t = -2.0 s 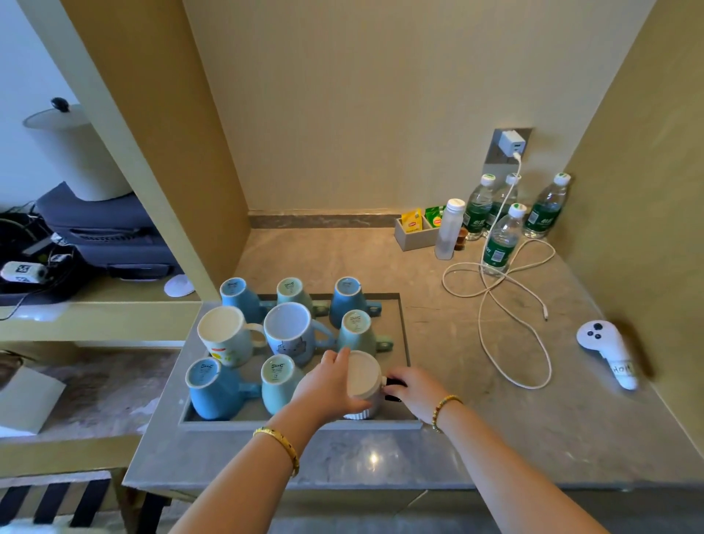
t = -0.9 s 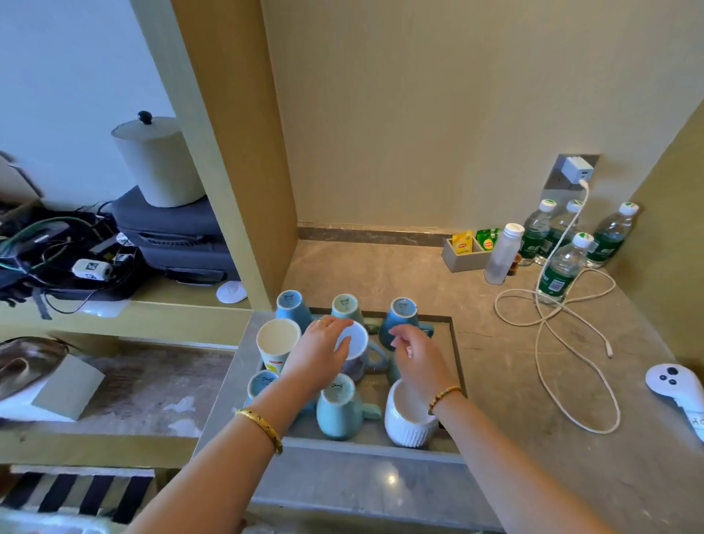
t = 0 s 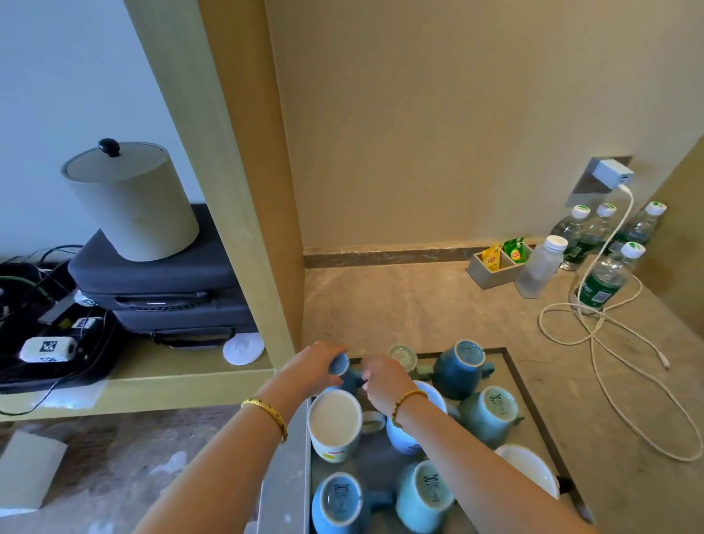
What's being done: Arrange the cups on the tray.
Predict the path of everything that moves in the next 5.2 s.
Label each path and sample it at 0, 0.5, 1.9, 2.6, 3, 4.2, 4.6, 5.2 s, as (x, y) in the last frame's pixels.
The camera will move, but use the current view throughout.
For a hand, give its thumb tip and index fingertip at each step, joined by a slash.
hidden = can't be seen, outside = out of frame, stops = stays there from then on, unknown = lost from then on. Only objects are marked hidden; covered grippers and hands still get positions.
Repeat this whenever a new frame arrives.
left hand: (341, 378)/(345, 346) (347, 373)/(338, 355) (349, 448)/(332, 384) (355, 439)/(326, 389) (355, 440)/(326, 391) (345, 523)/(358, 463) (355, 507)/(348, 464) (361, 507)/(339, 469)
right hand: (370, 376)/(363, 373) (349, 388)/(344, 378) (363, 429)/(358, 426) (360, 409)/(347, 401) (365, 413)/(355, 390) unknown

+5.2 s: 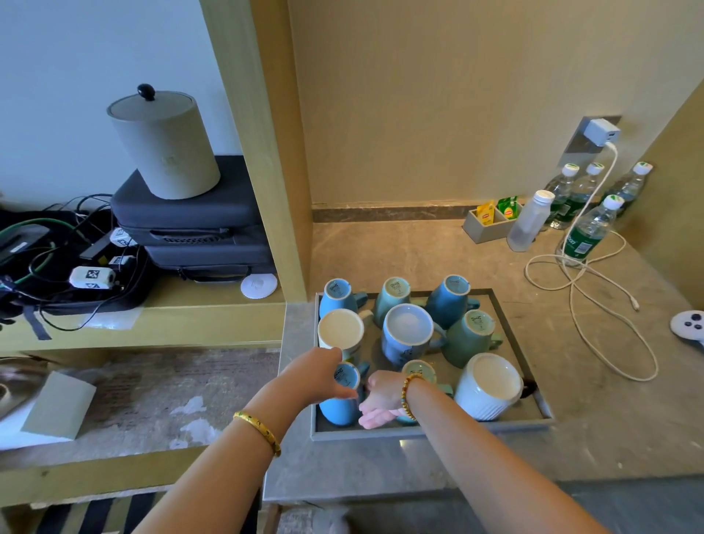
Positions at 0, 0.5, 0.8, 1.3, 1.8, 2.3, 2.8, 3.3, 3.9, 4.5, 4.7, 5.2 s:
light turquoise tapered mug: (416, 391) (416, 391) (416, 391) (416, 391) (416, 391) (416, 391) (416, 391) (416, 391) (416, 391) (416, 391) (410, 395) (397, 390)
left hand: (358, 392)/(341, 368) (356, 341)/(339, 331) (379, 294)/(379, 276) (395, 299)/(405, 273) (388, 300)/(390, 277) (388, 300)/(389, 274) (401, 288)/(396, 264) (408, 350)/(419, 291) (404, 346)/(393, 288) (418, 345)/(413, 320) (425, 394)/(434, 355) (415, 391)/(411, 352)
right hand: (368, 394)/(367, 386) (371, 376)/(367, 382) (421, 290)/(410, 287) (418, 299)/(414, 303) (407, 298)/(398, 301) (405, 298)/(399, 305) (425, 306)/(423, 316) (426, 326)/(423, 323) (411, 333)/(422, 306) (435, 347)/(422, 354) (437, 351)/(422, 351) (431, 396)/(423, 400)

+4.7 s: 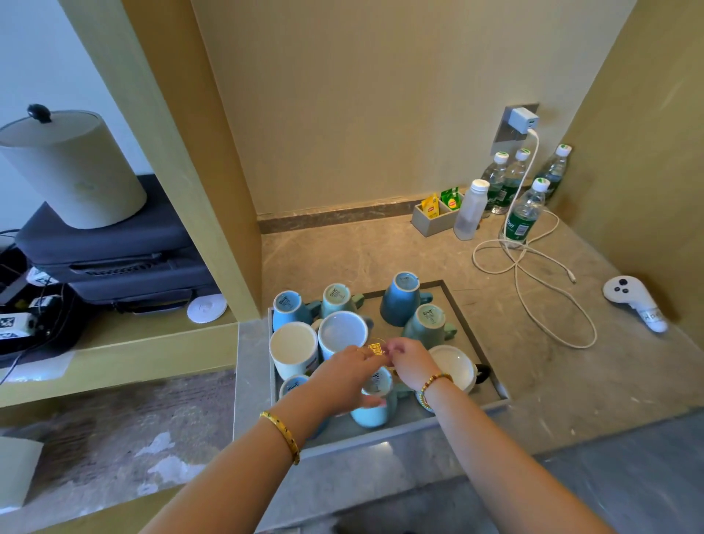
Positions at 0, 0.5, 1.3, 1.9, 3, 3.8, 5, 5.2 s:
light turquoise tapered mug: (373, 399) (364, 398) (359, 399) (364, 390) stops
dark blue tapered mug: (401, 297) (401, 297) (401, 297) (401, 297) (384, 304) (390, 302) (383, 294) (383, 294)
sage green tapered mug: (426, 326) (426, 326) (426, 326) (426, 326) (426, 326) (426, 326) (409, 334) (405, 335)
left hand: (383, 397)/(389, 356) (374, 396)/(367, 356) (373, 376)/(360, 352) (392, 297)/(389, 261) (386, 298)/(379, 276) (405, 287)/(390, 265) (412, 337)/(400, 311) (405, 337)/(393, 312)
right hand: (392, 352)/(378, 354) (391, 398)/(383, 403) (384, 387)/(368, 392) (435, 282)/(430, 270) (402, 298)/(394, 303) (427, 294)/(409, 296) (421, 323)/(418, 327) (415, 327)/(413, 331)

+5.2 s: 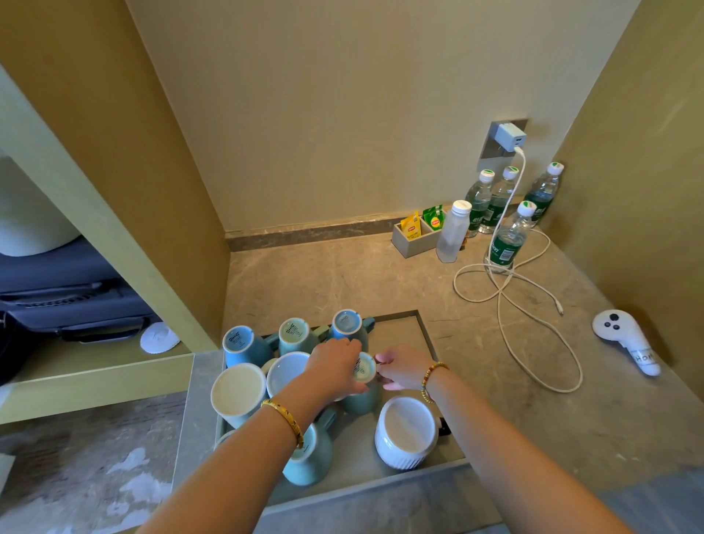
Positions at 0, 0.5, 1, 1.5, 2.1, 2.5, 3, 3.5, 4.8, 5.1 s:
white ribbed mug with black handle: (406, 433) (406, 433) (406, 433) (406, 433) (407, 438) (385, 443) (373, 440) (370, 443) (369, 443) (364, 447)
left hand: (365, 383)/(354, 351) (366, 379)/(344, 353) (368, 377)/(346, 356) (387, 384)/(372, 338) (421, 454)/(412, 391) (399, 455)/(385, 392) (383, 462)/(369, 392) (384, 452)/(360, 387) (373, 449)/(346, 400) (306, 419)/(304, 401)
right hand: (377, 372)/(376, 373) (377, 381)/(376, 390) (387, 388)/(382, 398) (418, 395)/(408, 382) (439, 429)/(434, 411) (406, 437)/(401, 422) (397, 431)/(396, 431) (390, 429)/(385, 434) (374, 437)/(379, 412) (364, 408)/(360, 409)

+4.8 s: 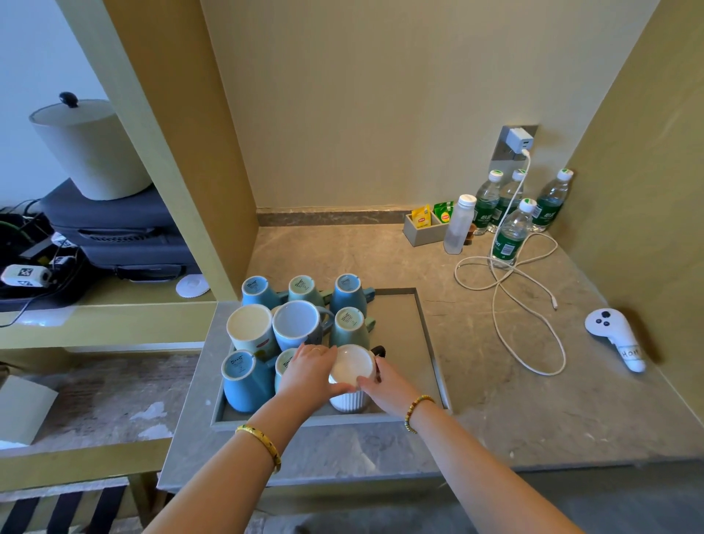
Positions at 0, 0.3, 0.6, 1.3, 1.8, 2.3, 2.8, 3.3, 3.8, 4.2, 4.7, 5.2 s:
pink mug: hidden outside outside outside outside outside outside outside (158, 330) (361, 305) (403, 282) (398, 289)
left hand: (354, 382)/(338, 344) (300, 344)/(301, 332) (190, 372)/(200, 365) outside outside outside outside outside (127, 319)/(89, 300) (371, 299)/(327, 256) (419, 295)/(405, 237) (406, 303)/(398, 250)
right hand: (356, 374)/(365, 359) (349, 342)/(345, 343) (242, 368)/(235, 369) outside outside outside outside outside (182, 322)/(188, 315) (394, 296)/(394, 273) (435, 278)/(431, 285) (421, 282)/(420, 289)

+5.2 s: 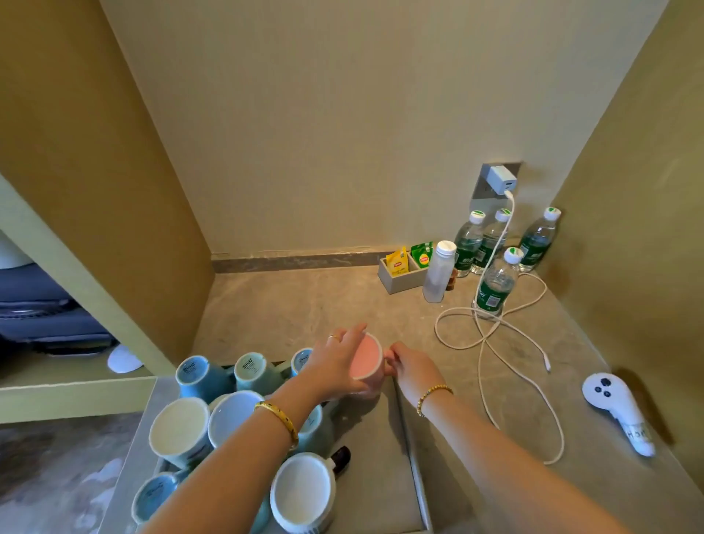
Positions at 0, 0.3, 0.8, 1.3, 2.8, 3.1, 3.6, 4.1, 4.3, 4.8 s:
left hand: (375, 389)/(365, 320) (371, 387)/(360, 329) (380, 379)/(354, 330) (381, 378)/(352, 330) outside outside outside outside outside outside
right hand: (393, 358)/(392, 368) (387, 359)/(384, 366) (386, 351)/(381, 350) (393, 368)/(377, 369) outside outside outside outside outside outside

